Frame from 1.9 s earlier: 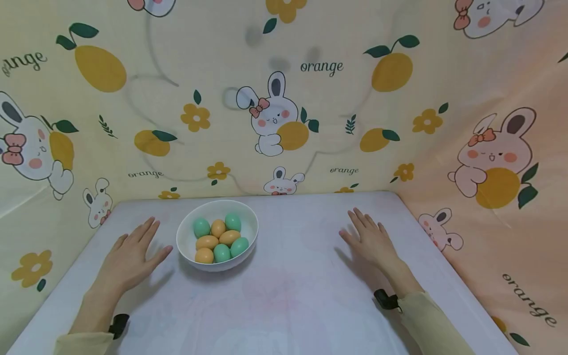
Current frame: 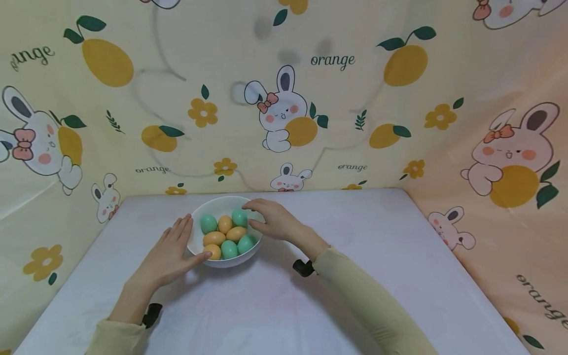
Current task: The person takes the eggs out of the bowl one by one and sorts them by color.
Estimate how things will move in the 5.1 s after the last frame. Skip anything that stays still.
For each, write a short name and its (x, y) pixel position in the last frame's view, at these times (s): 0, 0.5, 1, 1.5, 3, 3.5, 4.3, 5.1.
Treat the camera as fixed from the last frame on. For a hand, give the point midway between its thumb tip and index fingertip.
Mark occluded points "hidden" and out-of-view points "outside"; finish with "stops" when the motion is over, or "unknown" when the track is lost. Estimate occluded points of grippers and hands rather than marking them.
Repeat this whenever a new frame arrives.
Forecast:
tan egg: (236, 234) (236, 234) (236, 234) (233, 233) (231, 227) (236, 216) (262, 209) (290, 211)
right hand: (251, 216) (242, 230) (238, 233) (233, 236) (232, 225) (238, 216) (264, 208) (293, 208)

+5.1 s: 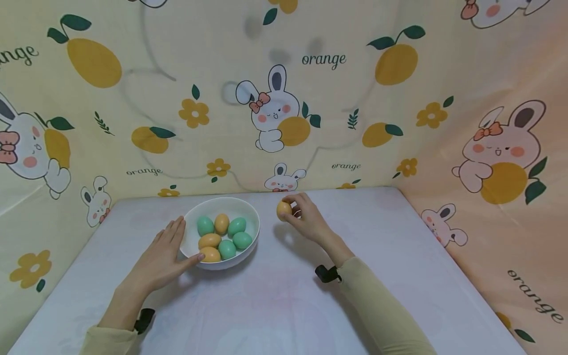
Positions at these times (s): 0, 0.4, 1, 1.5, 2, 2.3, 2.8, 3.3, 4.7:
tan egg: (284, 211) (288, 218) (289, 225) stops
right hand: (287, 208) (291, 216) (292, 220) (292, 219) (293, 217) (292, 211) (279, 203) (256, 201) (224, 218)

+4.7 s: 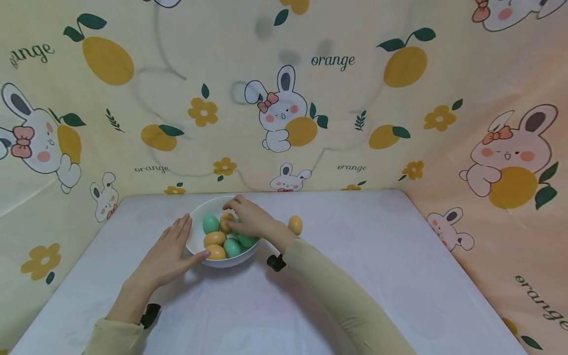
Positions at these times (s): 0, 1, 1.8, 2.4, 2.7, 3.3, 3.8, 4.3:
tan egg: (227, 223) (226, 223) (225, 222) (223, 217) (223, 214) (231, 212) (250, 208) (276, 211)
right hand: (230, 217) (229, 223) (228, 223) (226, 217) (227, 214) (235, 212) (256, 209) (281, 211)

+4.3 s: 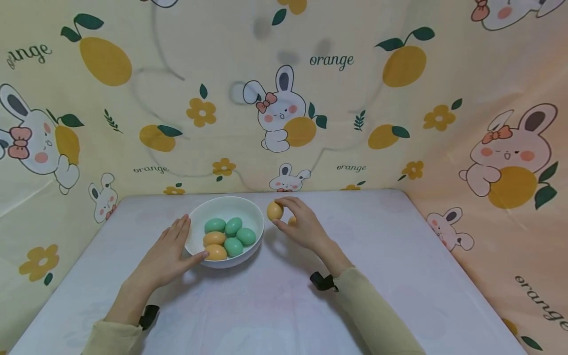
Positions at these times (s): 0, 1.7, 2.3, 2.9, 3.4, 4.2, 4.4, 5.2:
tan egg: (275, 211) (309, 222) stops
right hand: (280, 211) (317, 220) (315, 223) (315, 223) (314, 219) (295, 209) (285, 210) (254, 217)

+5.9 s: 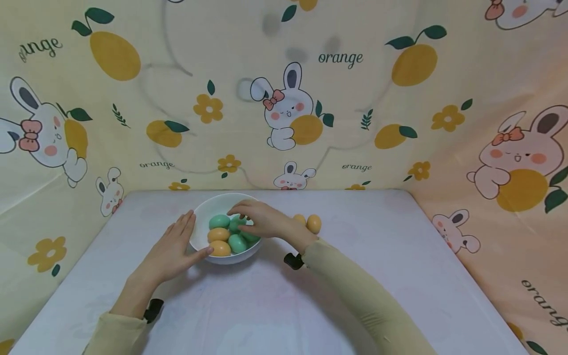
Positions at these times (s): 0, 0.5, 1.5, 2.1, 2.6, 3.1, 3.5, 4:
tan egg: (218, 235) (218, 235) (215, 235) (215, 234) (215, 231) (217, 227) (222, 223) (238, 213)
right hand: (239, 222) (227, 228) (219, 236) (220, 235) (220, 231) (222, 227) (228, 222) (244, 214)

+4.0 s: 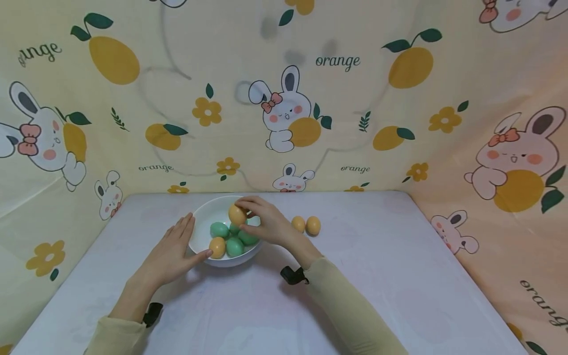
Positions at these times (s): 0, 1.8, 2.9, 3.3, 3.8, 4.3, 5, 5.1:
tan egg: (237, 215) (319, 211) (329, 225) stops
right hand: (243, 216) (324, 211) (336, 222) (335, 223) (335, 223) (335, 222) (324, 210) (319, 209)

